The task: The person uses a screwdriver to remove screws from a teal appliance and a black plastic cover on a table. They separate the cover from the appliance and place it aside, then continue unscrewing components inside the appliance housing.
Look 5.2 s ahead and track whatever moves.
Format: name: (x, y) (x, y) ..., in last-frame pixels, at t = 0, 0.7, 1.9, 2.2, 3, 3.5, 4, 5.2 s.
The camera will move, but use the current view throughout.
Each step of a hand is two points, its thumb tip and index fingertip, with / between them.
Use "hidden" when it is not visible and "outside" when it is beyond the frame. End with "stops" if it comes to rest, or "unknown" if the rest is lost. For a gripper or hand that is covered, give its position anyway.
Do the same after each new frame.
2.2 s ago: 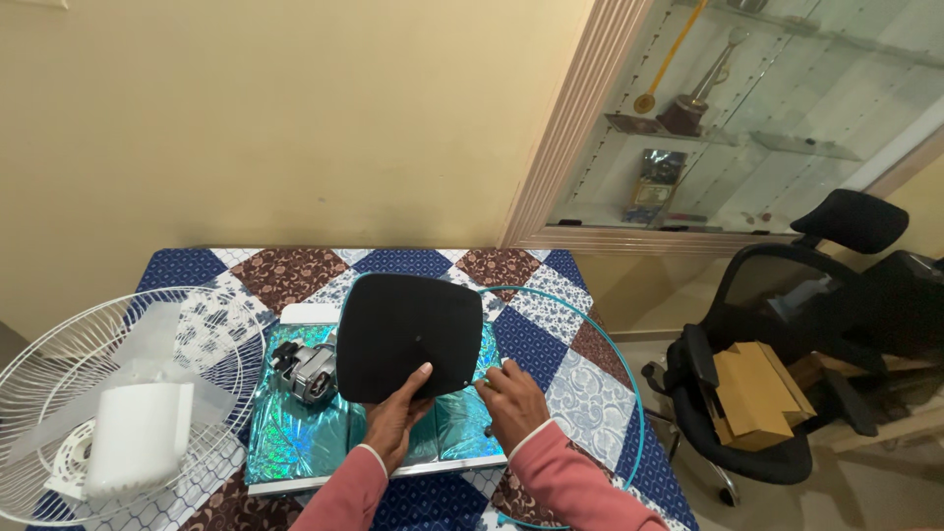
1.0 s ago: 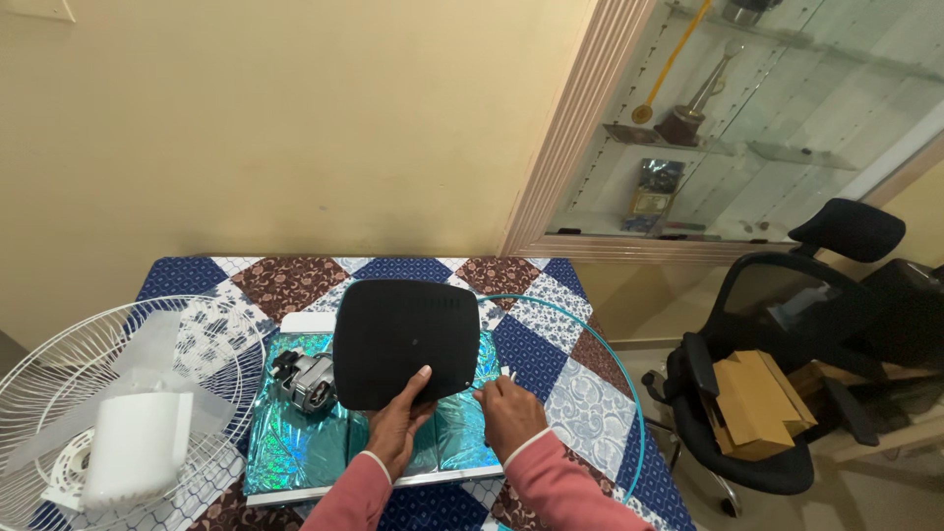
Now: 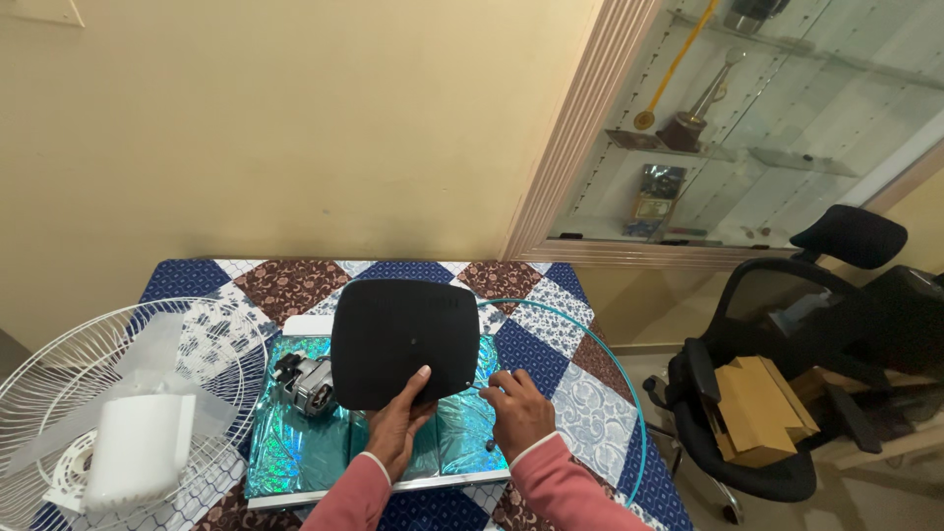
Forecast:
black plastic base cover: (404, 344) (408, 332) (414, 340) (412, 339) (417, 343) (422, 350) (424, 352) (425, 362)
yellow-handled screwdriver: (484, 391) (482, 400) (486, 379) (480, 382) (475, 395) (477, 415) (486, 400) (493, 425)
left hand: (425, 377)/(404, 378) (428, 367)/(415, 362) (431, 376)/(404, 373) (430, 375)/(406, 373) (435, 380)/(418, 386) (438, 390)/(410, 387) (442, 392)/(410, 390) (438, 398)/(403, 399)
right hand: (499, 400)/(485, 396) (479, 408)/(482, 398) (475, 378)/(485, 382) (474, 387)/(477, 374) (477, 403)/(473, 390) (482, 417)/(474, 407) (480, 405)/(483, 395) (493, 432)/(490, 424)

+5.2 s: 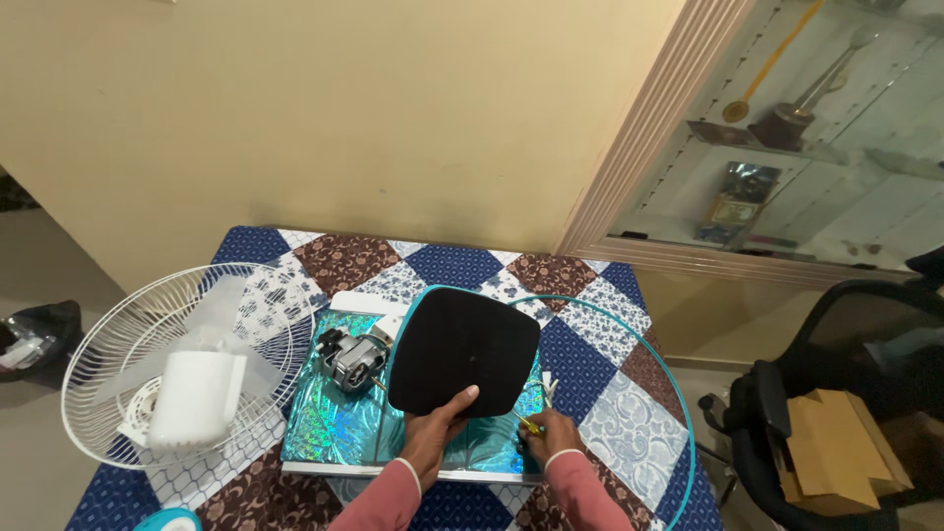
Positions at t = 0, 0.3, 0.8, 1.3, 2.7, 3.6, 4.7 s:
black plastic base cover: (465, 354) (463, 355) (466, 354) (464, 351) (455, 408) (464, 407) (469, 403)
teal fan base housing: (457, 348) (456, 349) (460, 348) (458, 347) (452, 369) (455, 371) (458, 362)
yellow-handled screwdriver: (528, 425) (521, 426) (569, 399) (548, 377) (561, 392) (526, 305) (525, 312)
left hand: (473, 393)/(440, 387) (471, 394)/(442, 389) (472, 392)/(438, 386) (458, 390)/(457, 399) (424, 429)/(385, 371) (433, 417)/(433, 363) (436, 409)/(437, 358)
right hand: (527, 431)/(525, 423) (521, 435)/(516, 421) (547, 400)/(549, 393) (521, 374)/(532, 379) (553, 391)/(554, 384) (513, 307)/(518, 308) (516, 312)/(512, 319)

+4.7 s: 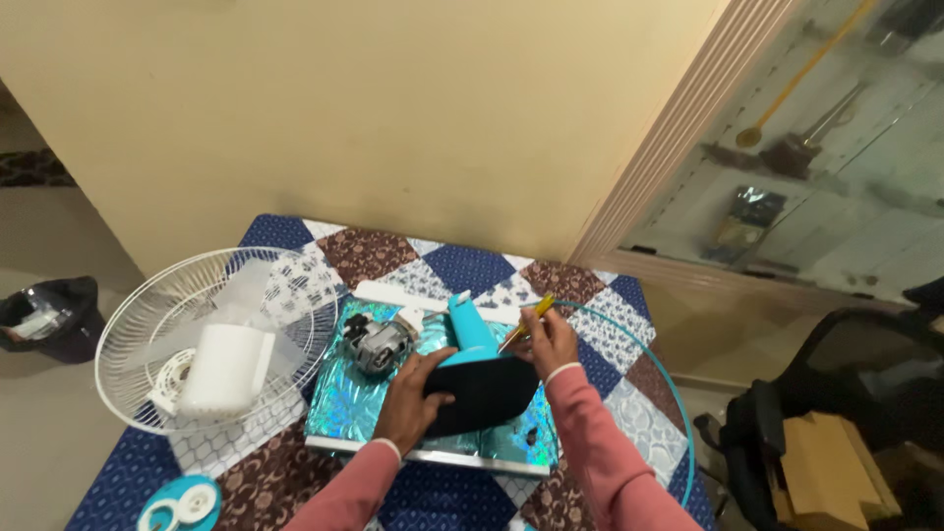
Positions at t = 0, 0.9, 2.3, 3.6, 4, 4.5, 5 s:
black plastic base cover: (481, 394) (477, 398) (468, 393) (452, 423) (438, 420) (413, 464) (388, 474)
teal fan base housing: (475, 353) (474, 354) (471, 354) (477, 373) stops
yellow-handled screwdriver: (537, 313) (526, 324) (546, 386) (550, 418) (538, 423) (528, 472) (506, 479)
left hand: (448, 398)/(453, 349) (449, 403)/(454, 355) (445, 388)/(397, 376) (405, 409)/(383, 398) (375, 419)/(353, 408) (322, 488)/(322, 486) outside/(285, 505)
right hand: (528, 311)/(524, 319) (513, 329)/(511, 329) (498, 391)/(535, 388) (519, 414)/(533, 404) (512, 413)/(518, 401) (502, 474)/(499, 462) (479, 499)/(503, 455)

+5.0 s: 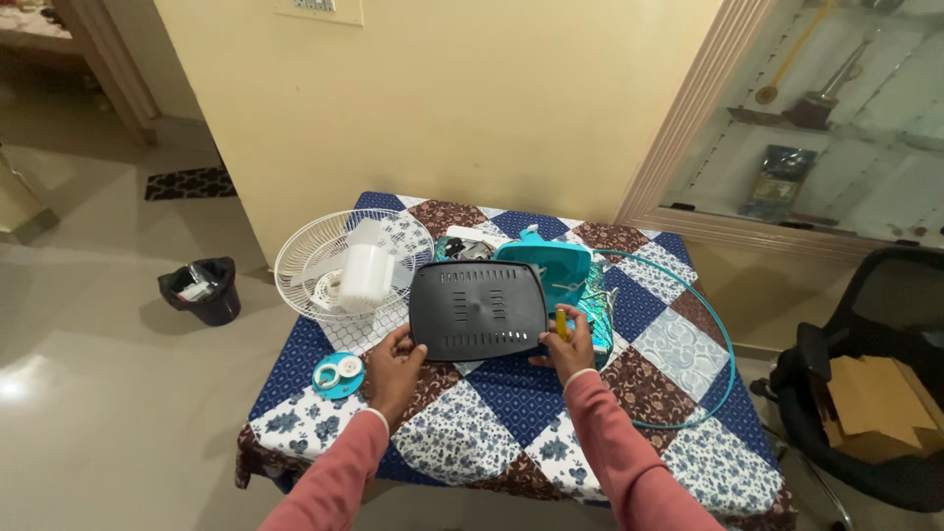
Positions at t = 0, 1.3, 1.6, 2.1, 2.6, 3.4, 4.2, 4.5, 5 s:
black plastic base cover: (478, 310) (386, 364) (406, 350) (398, 359) (414, 381) (410, 389) (401, 365) stops
yellow-handled screwdriver: (561, 323) (469, 323) (495, 313) (465, 369) (473, 399) (466, 402) (506, 376) (549, 383) (609, 356)
left hand: (424, 347)/(413, 322) (308, 349)/(321, 360) (331, 362)/(343, 354) (343, 389)/(356, 377) (361, 411)/(369, 396) (366, 409)/(359, 398) (403, 366)/(403, 368) (447, 356)/(444, 356) (513, 344)/(508, 344)
right hand: (542, 335)/(558, 308) (461, 329)/(458, 314) (472, 316)/(475, 303) (448, 380)/(448, 375) (460, 406)/(462, 399) (454, 409)/(457, 401) (492, 384)/(491, 379) (537, 389)/(535, 384) (597, 355)/(591, 362)

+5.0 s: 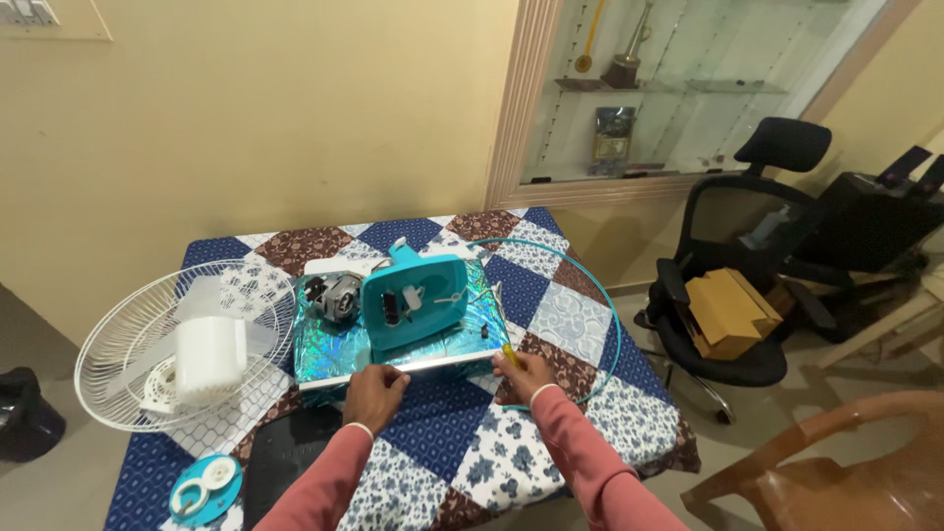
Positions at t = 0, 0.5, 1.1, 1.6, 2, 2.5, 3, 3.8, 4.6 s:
teal fan base housing: (415, 301) (415, 301) (425, 295) (431, 307) (425, 307) (427, 291) (420, 289) (415, 283) (422, 281)
yellow-handled screwdriver: (509, 353) (484, 297) (496, 288) (490, 280) (490, 280) (447, 293) (432, 285) (443, 279) (444, 266)
left hand: (406, 376)/(400, 377) (404, 308)/(404, 304) (382, 276)/(384, 266) (387, 279)/(389, 273) (372, 281)/(371, 279) (376, 264)/(373, 266) (367, 265)/(365, 264) (359, 263)/(358, 262) (367, 260)/(370, 258)
right hand: (497, 356)/(493, 363) (476, 300)/(471, 310) (488, 293)/(488, 299) (492, 301)/(477, 267) (486, 293)/(480, 284) (448, 299)/(438, 259) (436, 301)/(426, 269) (433, 292)/(431, 271) (426, 271)/(423, 268)

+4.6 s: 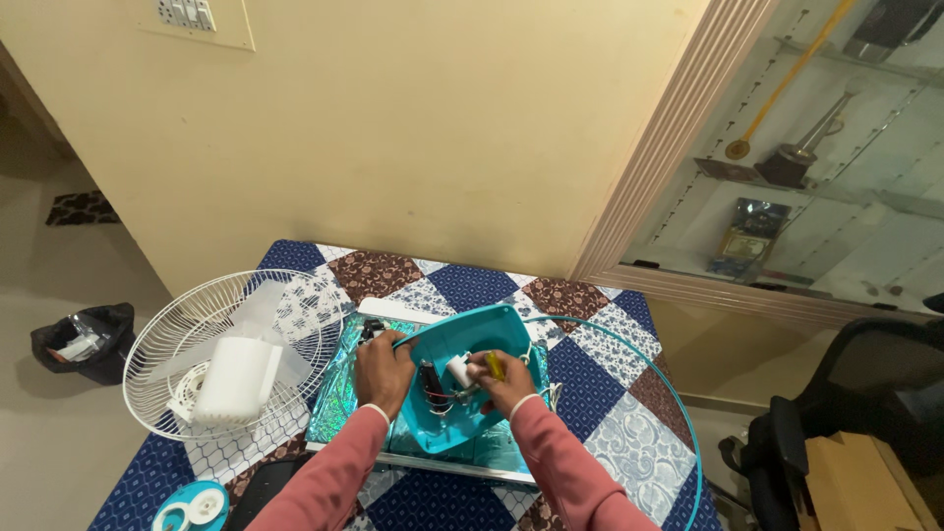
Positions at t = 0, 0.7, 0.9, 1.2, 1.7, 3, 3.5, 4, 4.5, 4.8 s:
yellow-handled screwdriver: (493, 366) (493, 364) (495, 363) (501, 371) (498, 386) (499, 380) (498, 381) (499, 385) (490, 378) (494, 378)
left hand: (404, 343)/(409, 339) (440, 349)/(423, 348) (446, 350)/(434, 351) (443, 345)/(438, 348) (453, 367)/(435, 365) stops
right hand: (469, 368)/(469, 359) (501, 355)/(495, 356) (501, 367)/(508, 366) (508, 383)/(500, 369) (496, 385)/(499, 385) (497, 377)/(503, 380) (501, 374)/(497, 392) (496, 376)/(497, 393) (486, 381)/(493, 377) (487, 380)/(494, 377)

